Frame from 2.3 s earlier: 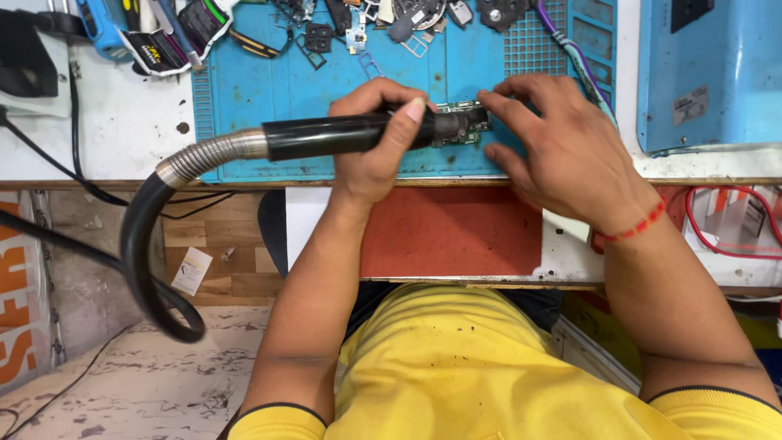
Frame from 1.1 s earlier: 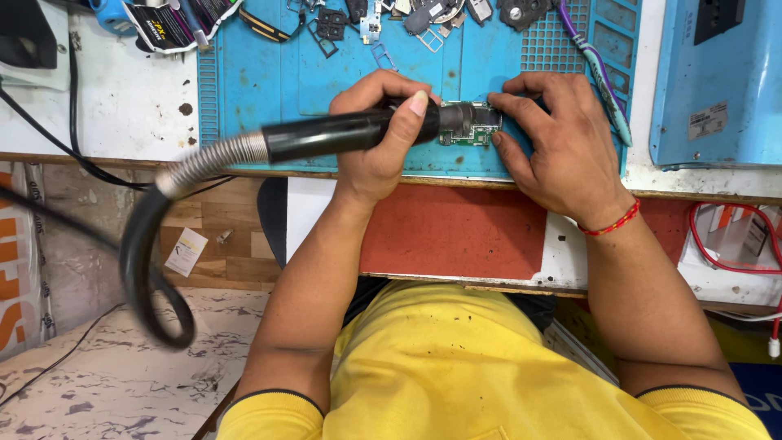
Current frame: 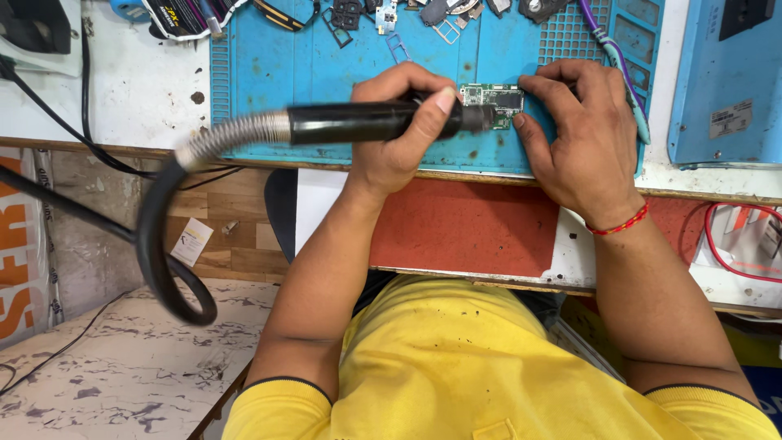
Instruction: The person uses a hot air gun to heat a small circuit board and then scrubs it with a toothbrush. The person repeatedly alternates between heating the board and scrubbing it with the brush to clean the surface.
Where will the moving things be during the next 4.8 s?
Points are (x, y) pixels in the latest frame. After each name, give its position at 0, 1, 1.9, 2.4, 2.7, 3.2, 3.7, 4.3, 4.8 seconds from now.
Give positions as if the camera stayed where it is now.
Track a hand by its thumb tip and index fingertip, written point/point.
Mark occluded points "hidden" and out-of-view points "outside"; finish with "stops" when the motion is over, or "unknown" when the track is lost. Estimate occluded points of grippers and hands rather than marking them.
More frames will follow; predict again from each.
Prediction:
black hot air gun with hose: (358, 122) (354, 115) (354, 117) (364, 122) (363, 127) (363, 122) (364, 121) (370, 124) (376, 127)
left hand: (449, 97)/(450, 97) (441, 82)/(445, 89) (441, 85)/(445, 89) (461, 102)/(461, 99) (445, 92)/(445, 89) (448, 87)/(449, 80) (455, 93)/(458, 85) (464, 99)/(464, 84) (470, 102)/(469, 86)

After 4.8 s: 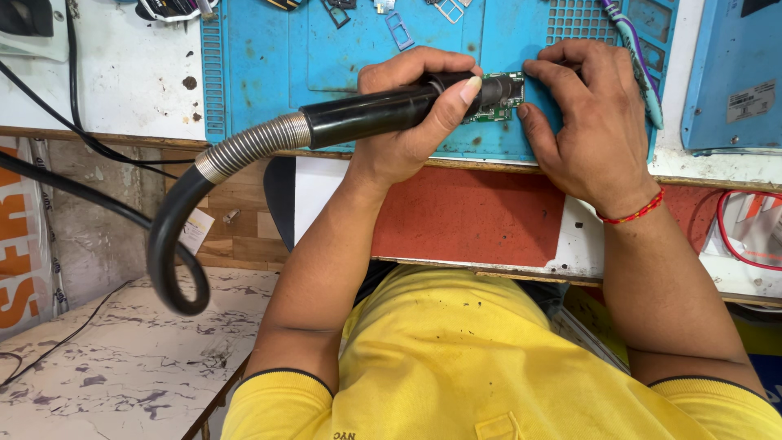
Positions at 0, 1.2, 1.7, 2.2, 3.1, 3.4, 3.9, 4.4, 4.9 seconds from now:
black hot air gun with hose: (373, 114) (363, 110) (364, 111) (367, 114) (352, 118) (376, 129) (430, 198) outside (15, 13)
left hand: (471, 86)/(471, 69) (461, 78)/(461, 69) (459, 82)/(460, 74) (461, 85)/(461, 75) (442, 74)/(446, 68) (463, 96)/(455, 67) (416, 240)/(416, 188) outside (63, 98)/(114, 99)
right hand: (525, 110)/(532, 74) (525, 111)/(533, 75) (531, 113)/(534, 75) (526, 112)/(532, 77) (528, 111)/(535, 78) (518, 107)/(557, 47) (484, 154)/(481, 108) (499, 166)/(555, 110) (596, 109)/(640, 64)

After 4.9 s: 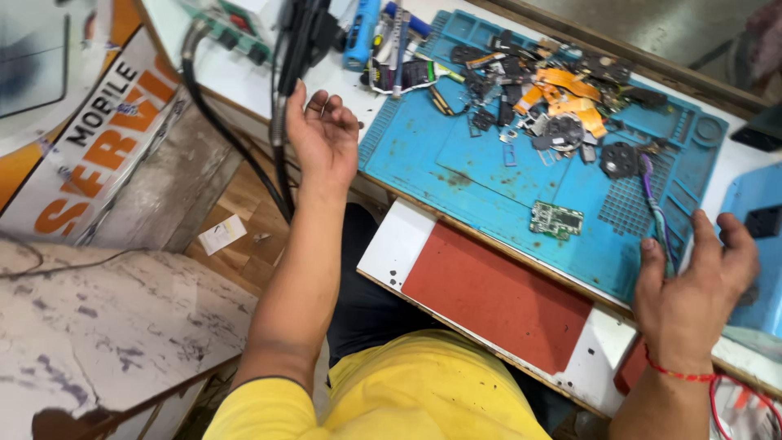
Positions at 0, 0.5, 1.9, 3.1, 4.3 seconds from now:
small green circuit board: (556, 220) (548, 210) (548, 236) (556, 235) (544, 234)
purple and teal toothbrush: (654, 210) (718, 180) (608, 233) (641, 221) (641, 230)
left hand: (294, 83)/(319, 97) (556, 235)/(559, 194) (563, 247)/(558, 200) (576, 233)/(572, 202) (568, 246)/(576, 202)
right hand: (653, 249)/(696, 229) (683, 249)/(701, 213) (603, 293)/(588, 244) (625, 296)/(614, 236) (619, 303)/(606, 254)

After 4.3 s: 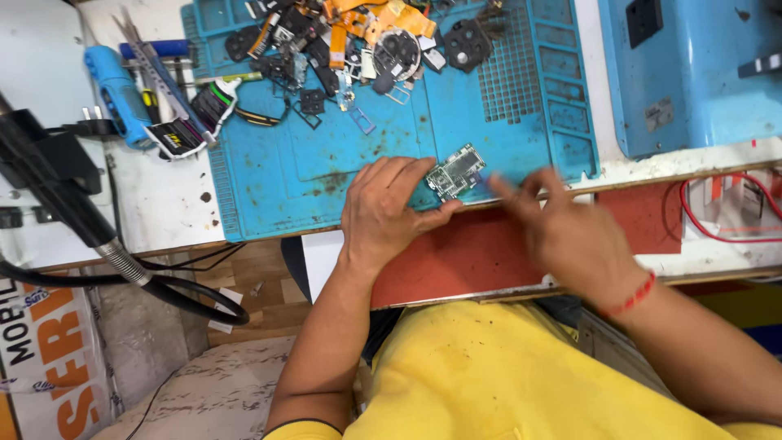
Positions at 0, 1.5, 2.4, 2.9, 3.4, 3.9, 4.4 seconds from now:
purple and teal toothbrush: (484, 181) (467, 197) (467, 194) (459, 182) (476, 161) (475, 166) (487, 174)
left hand: (454, 208)/(429, 166) (444, 207)/(419, 165) (446, 205)/(418, 160) (445, 209)/(417, 157) (447, 210)/(420, 172) (445, 214)/(419, 179) (446, 207)/(424, 173)
right hand: (534, 223)/(495, 186) (524, 230)/(479, 190) (506, 223)/(472, 188) (497, 217)/(466, 186) (519, 207)/(480, 169) (508, 207)/(477, 165) (523, 223)/(499, 182)

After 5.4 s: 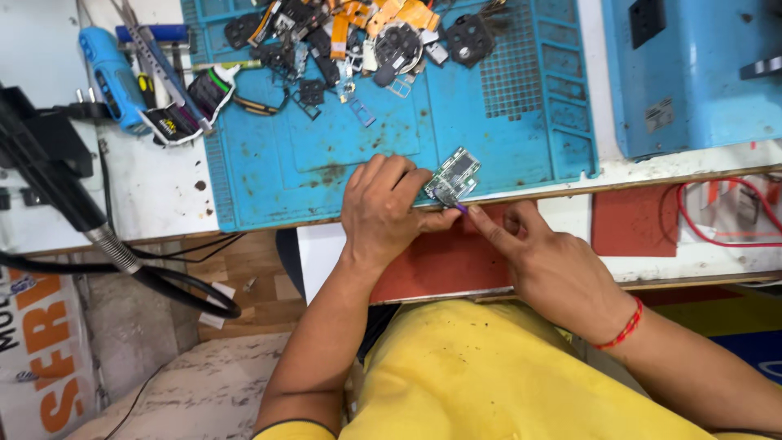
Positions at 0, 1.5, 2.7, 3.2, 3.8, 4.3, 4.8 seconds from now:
purple and teal toothbrush: (461, 207) (467, 185) (451, 156) (472, 171) (457, 163) (449, 195) (436, 197)
left hand: (463, 205)/(422, 179) (455, 195)/(415, 175) (440, 210)/(414, 178) (443, 206)/(415, 174) (446, 207)/(413, 168) (440, 211)/(406, 153) (438, 202)/(411, 159)
right hand: (524, 241)/(475, 194) (509, 224)/(483, 186) (502, 202)/(459, 159) (529, 211)/(484, 175) (504, 206)/(472, 174) (499, 231)/(454, 187) (491, 240)/(452, 196)

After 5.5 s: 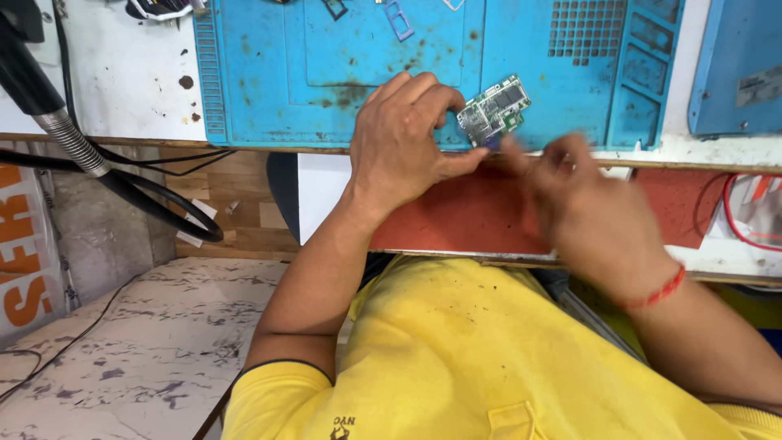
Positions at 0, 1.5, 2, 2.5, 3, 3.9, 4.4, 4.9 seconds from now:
purple and teal toothbrush: (494, 143) (528, 91) (512, 123) (489, 150) (517, 115) (516, 125) (529, 104) (532, 92)
left hand: (471, 154)/(449, 115) (488, 163)/(450, 121) (484, 156)/(451, 113) (481, 156)/(450, 114) (484, 158)/(451, 116) stops
right hand: (539, 201)/(515, 147) (558, 151)/(533, 97) (564, 178)/(531, 129) (543, 200)/(510, 147) (549, 180)/(529, 124) (549, 182)/(530, 136) (555, 157)/(533, 112) (554, 149)/(535, 97)

